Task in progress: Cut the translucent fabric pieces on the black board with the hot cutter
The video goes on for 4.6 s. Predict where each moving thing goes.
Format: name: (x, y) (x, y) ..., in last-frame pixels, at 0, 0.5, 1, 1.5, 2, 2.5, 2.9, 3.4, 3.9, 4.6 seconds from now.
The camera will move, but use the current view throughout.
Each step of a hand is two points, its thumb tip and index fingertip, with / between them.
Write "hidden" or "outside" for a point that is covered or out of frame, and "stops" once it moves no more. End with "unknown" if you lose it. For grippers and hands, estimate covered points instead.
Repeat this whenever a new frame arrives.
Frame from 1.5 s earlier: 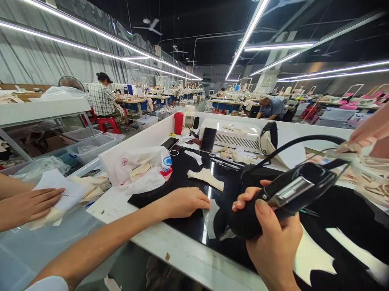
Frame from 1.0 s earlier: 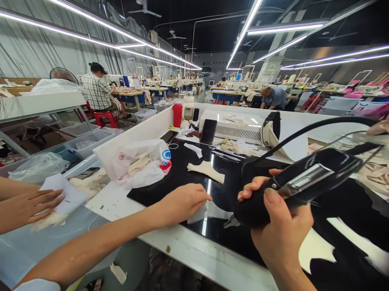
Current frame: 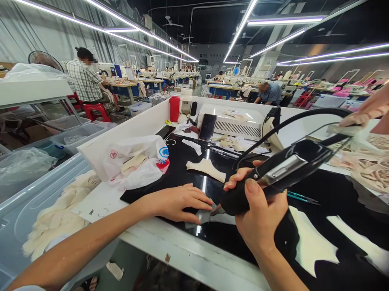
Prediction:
black hot cutter: (277, 174) (284, 179) (284, 175) (288, 174) (284, 178) (279, 180) (275, 182) (268, 185) (307, 179) (303, 178)
translucent fabric piece: (210, 217) (209, 216) (210, 212) (211, 211) (209, 210) (208, 210) (205, 214) (202, 218) (214, 210) (218, 212)
left hand: (201, 226)/(218, 216) (201, 226)/(219, 216) (201, 226)/(220, 220) (197, 229)/(218, 219) (196, 229)/(217, 219) (195, 230)/(216, 220) (195, 230)/(215, 222) (197, 232)/(211, 225) (195, 234)/(214, 221) (210, 231)/(224, 221)
right hand: (244, 176)/(254, 166) (248, 183)/(258, 171) (249, 178)/(259, 168) (252, 175)/(262, 166) (247, 179)/(258, 168) (242, 181)/(253, 172) (237, 185)/(249, 171) (232, 189)/(243, 175) (268, 178)/(277, 168) (265, 175)/(275, 168)

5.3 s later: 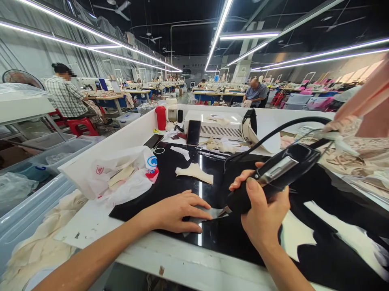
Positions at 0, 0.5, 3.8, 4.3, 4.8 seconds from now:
black hot cutter: (274, 175) (276, 175) hidden (318, 172) (318, 172)
translucent fabric piece: (210, 214) (211, 214) (195, 212) (198, 192) (193, 169)
left hand: (203, 235)/(216, 223) (203, 235)/(214, 224) (197, 202)/(201, 199) (197, 196)/(195, 183) (188, 166)/(187, 164)
right hand: (246, 175)/(257, 168) (247, 175)/(257, 169) (203, 202)/(204, 195) (202, 190)/(202, 191) (199, 165)/(197, 167)

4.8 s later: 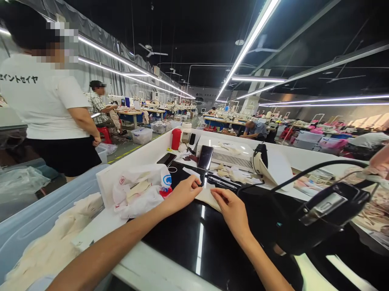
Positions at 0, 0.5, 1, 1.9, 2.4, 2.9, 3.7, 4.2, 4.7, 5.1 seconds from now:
translucent fabric piece: hidden hidden hidden hidden hidden hidden (317, 282) (317, 282) outside (351, 275)
left hand: (202, 190)/(200, 188) (200, 192)/(200, 195) (201, 195)/(200, 197) (210, 198)/(209, 197) (214, 203)/(212, 201) (224, 219)/(225, 222) outside outside outside outside/(302, 289)
right hand: (213, 191)/(210, 192) (210, 193)/(207, 194) (209, 196)/(207, 198) (219, 199)/(213, 193) unknown

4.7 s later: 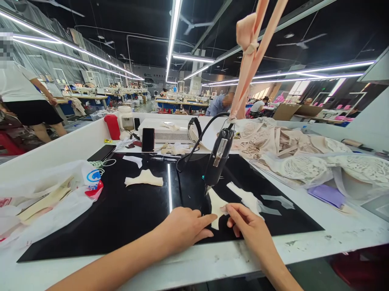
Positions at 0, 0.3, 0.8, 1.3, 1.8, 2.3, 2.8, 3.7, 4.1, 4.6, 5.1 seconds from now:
translucent fabric piece: (221, 210) (229, 193) (245, 208) (178, 235) (157, 231) (148, 229) (147, 228) (144, 233) (160, 216) stops
left hand: (212, 237)/(214, 217) (217, 237)/(213, 215) (216, 232)/(214, 214) (178, 219)/(181, 223) (155, 218)/(154, 219) (146, 215)/(144, 218) (143, 216)/(141, 218) (148, 215)/(146, 223) (150, 223)/(154, 223) (148, 222)/(153, 220) (146, 222)/(153, 218)
right hand: (226, 204)/(222, 210) (242, 186)/(238, 191) (274, 192)/(258, 192) unknown

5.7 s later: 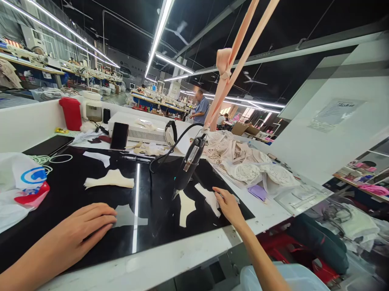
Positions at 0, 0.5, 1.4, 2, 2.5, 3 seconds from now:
translucent fabric piece: (223, 201) (222, 202) (224, 202) (222, 192) (221, 190) (220, 186)
left hand: (111, 228)/(118, 223) (111, 227)/(119, 224) (111, 226)/(119, 223) (110, 224)/(118, 225) (115, 230)/(127, 228) (110, 220)/(122, 217)
right hand: (212, 194)/(213, 189) (216, 196)/(218, 193) (225, 192)/(225, 192) (229, 178)/(226, 183) unknown

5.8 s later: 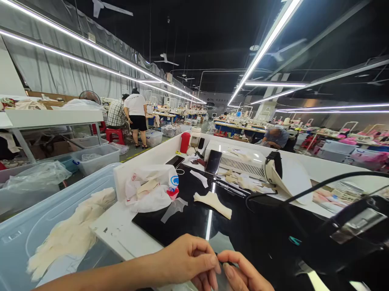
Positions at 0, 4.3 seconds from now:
narrow translucent fabric strip: (222, 277) (218, 267)
left hand: (226, 262)/(216, 273) (200, 233)/(188, 248)

